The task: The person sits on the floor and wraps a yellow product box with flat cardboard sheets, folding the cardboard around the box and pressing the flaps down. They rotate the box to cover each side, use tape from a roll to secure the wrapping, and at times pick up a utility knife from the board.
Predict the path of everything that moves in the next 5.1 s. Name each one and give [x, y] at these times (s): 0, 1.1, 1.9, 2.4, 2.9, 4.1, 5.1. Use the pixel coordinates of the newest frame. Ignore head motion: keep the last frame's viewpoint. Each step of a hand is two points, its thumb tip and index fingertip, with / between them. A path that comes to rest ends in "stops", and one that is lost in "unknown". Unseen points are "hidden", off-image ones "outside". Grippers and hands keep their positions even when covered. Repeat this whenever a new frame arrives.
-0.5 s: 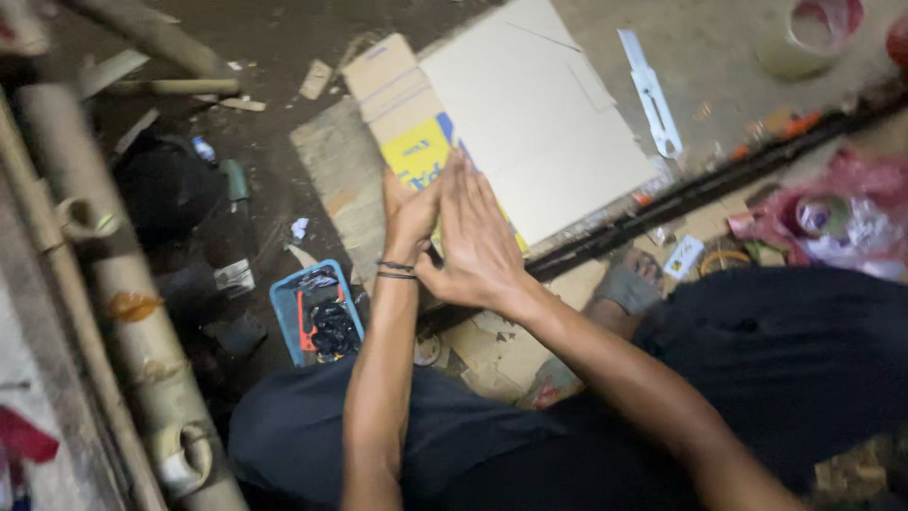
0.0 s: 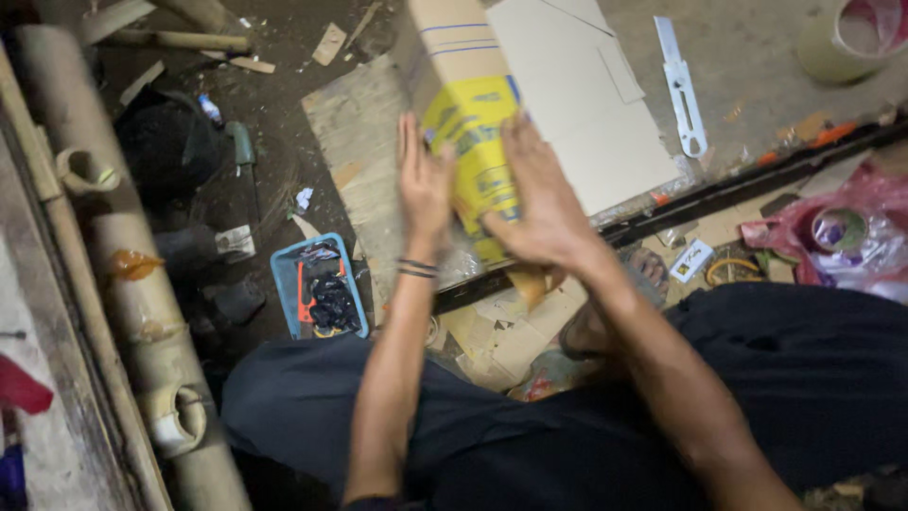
yellow printed cardboard box: [474, 128] [521, 117] [474, 135] [436, 151] [433, 155] stops
white utility knife: [681, 89] [681, 89] [681, 89] [681, 89] [671, 81] [435, 68] [498, 96]
flat pale cardboard sheet: [585, 102] [585, 102] [533, 93] [479, 111] [509, 145] stops
left hand: [446, 143]/[411, 116] [487, 79]/[448, 64] [443, 101]/[438, 85] [447, 161]/[413, 130] [446, 168]/[413, 136] [446, 168]/[416, 137] [439, 174]/[412, 141]
right hand: [486, 213]/[512, 120] [542, 113]/[528, 76] [498, 139]/[488, 105] [472, 155]/[463, 124] [650, 121]/[696, 97] [466, 94]/[452, 73] [537, 132]/[504, 82]

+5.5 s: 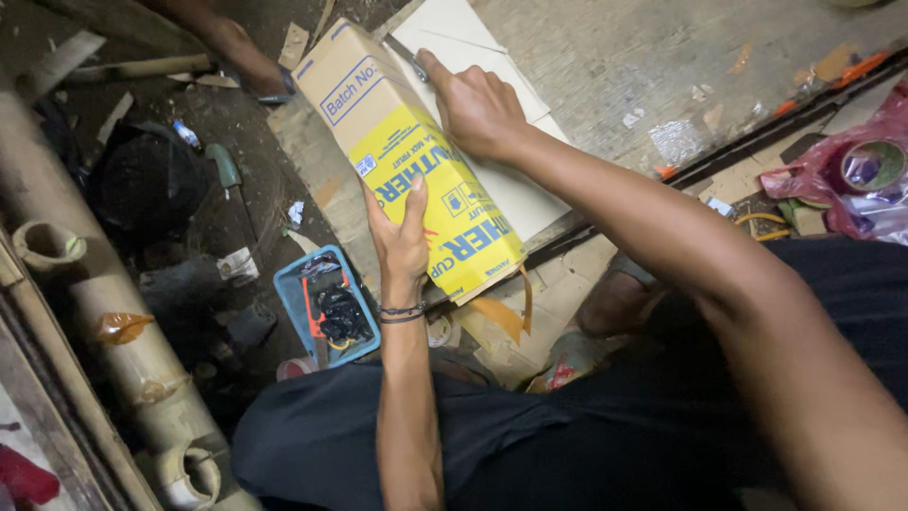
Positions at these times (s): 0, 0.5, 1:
white utility knife: [414, 64] [399, 61] [445, 143]
right hand: [446, 96]/[422, 49] [426, 92]/[411, 43] [473, 169]/[456, 128]

